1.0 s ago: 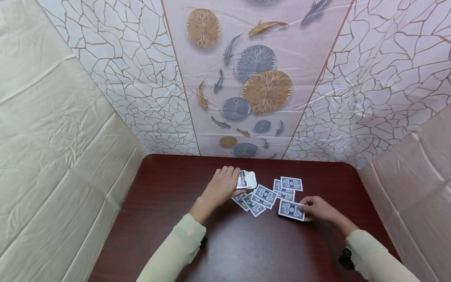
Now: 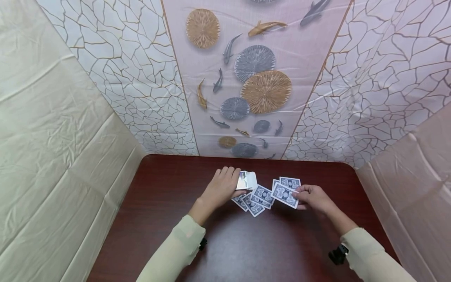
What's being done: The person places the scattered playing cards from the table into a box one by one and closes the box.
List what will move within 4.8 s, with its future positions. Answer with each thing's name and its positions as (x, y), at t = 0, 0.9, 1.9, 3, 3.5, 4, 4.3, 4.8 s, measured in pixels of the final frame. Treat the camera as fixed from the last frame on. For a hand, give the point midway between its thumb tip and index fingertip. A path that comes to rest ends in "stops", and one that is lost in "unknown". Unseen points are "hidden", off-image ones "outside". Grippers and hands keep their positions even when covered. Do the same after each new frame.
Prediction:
blue-backed playing card: (285, 195) (272, 179) (266, 181) (260, 180) (257, 179) (255, 180) (253, 180) hidden
right hand: (296, 194) (284, 178) (276, 179) (275, 176) (271, 176) (264, 179) (261, 178) (257, 179)

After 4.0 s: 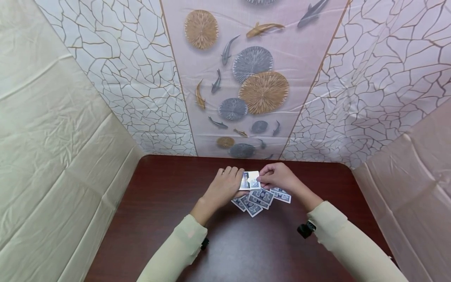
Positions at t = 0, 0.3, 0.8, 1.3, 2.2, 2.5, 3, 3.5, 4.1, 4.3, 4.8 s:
playing card box: (243, 181) (244, 181) (245, 181) (242, 181) (235, 182) stops
left hand: (249, 180) (250, 180) (250, 181) (246, 181) (238, 182) stops
right hand: (262, 179) (259, 178) (255, 179) (261, 174) (287, 182) (289, 183) (289, 182) (291, 183) (292, 183) (294, 183) (296, 181)

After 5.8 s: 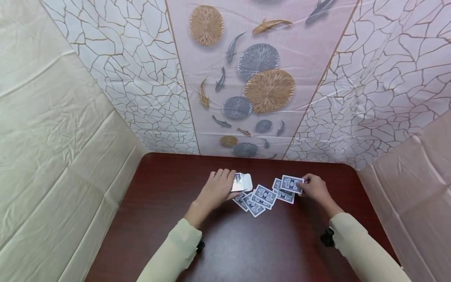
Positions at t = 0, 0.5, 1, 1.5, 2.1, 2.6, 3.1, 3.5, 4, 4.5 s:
blue-backed playing card: (292, 184) (285, 185) (278, 181) (271, 178) (264, 177) (265, 179) (264, 179) (263, 178) (261, 179) (258, 180)
left hand: (241, 182) (245, 183) (246, 182) (247, 182) (249, 182) (250, 180) stops
right hand: (302, 183) (296, 182) (291, 177) (284, 175) (277, 175) (277, 176) (275, 176) (274, 174) (276, 176) (270, 177)

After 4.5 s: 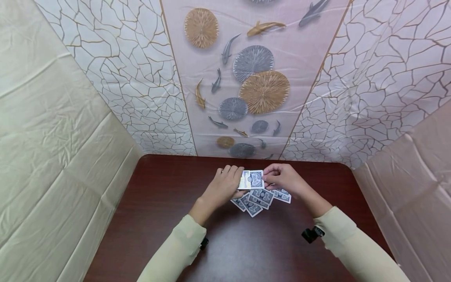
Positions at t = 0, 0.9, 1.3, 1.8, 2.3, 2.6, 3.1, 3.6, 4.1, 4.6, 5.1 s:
left hand: (248, 179) (249, 178) (247, 178) (240, 179) stops
right hand: (266, 177) (256, 180) (257, 179) (269, 179) (270, 187) (268, 189) (266, 192) (267, 192) (266, 192) (270, 190) (276, 186)

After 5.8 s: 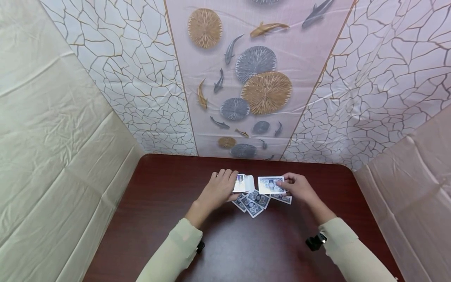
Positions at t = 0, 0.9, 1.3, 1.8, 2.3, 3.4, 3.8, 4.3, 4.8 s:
blue-backed playing card: (271, 185) (264, 177) (263, 177) (262, 182) (261, 183) (254, 185) (253, 185) (252, 185) hidden
right hand: (282, 182) (276, 176) (275, 177) (273, 180) (271, 181) (267, 183) (263, 183) (260, 183) (258, 184)

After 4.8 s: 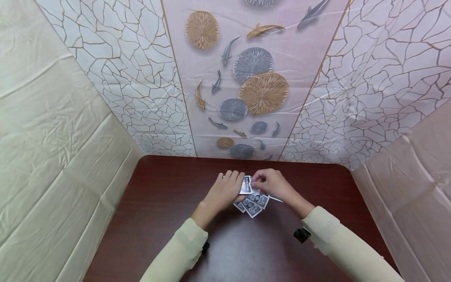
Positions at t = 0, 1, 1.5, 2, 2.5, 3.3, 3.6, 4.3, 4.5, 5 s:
right hand: (256, 184) (279, 180) (282, 183) (284, 186) (286, 188) (287, 187) (290, 186) stops

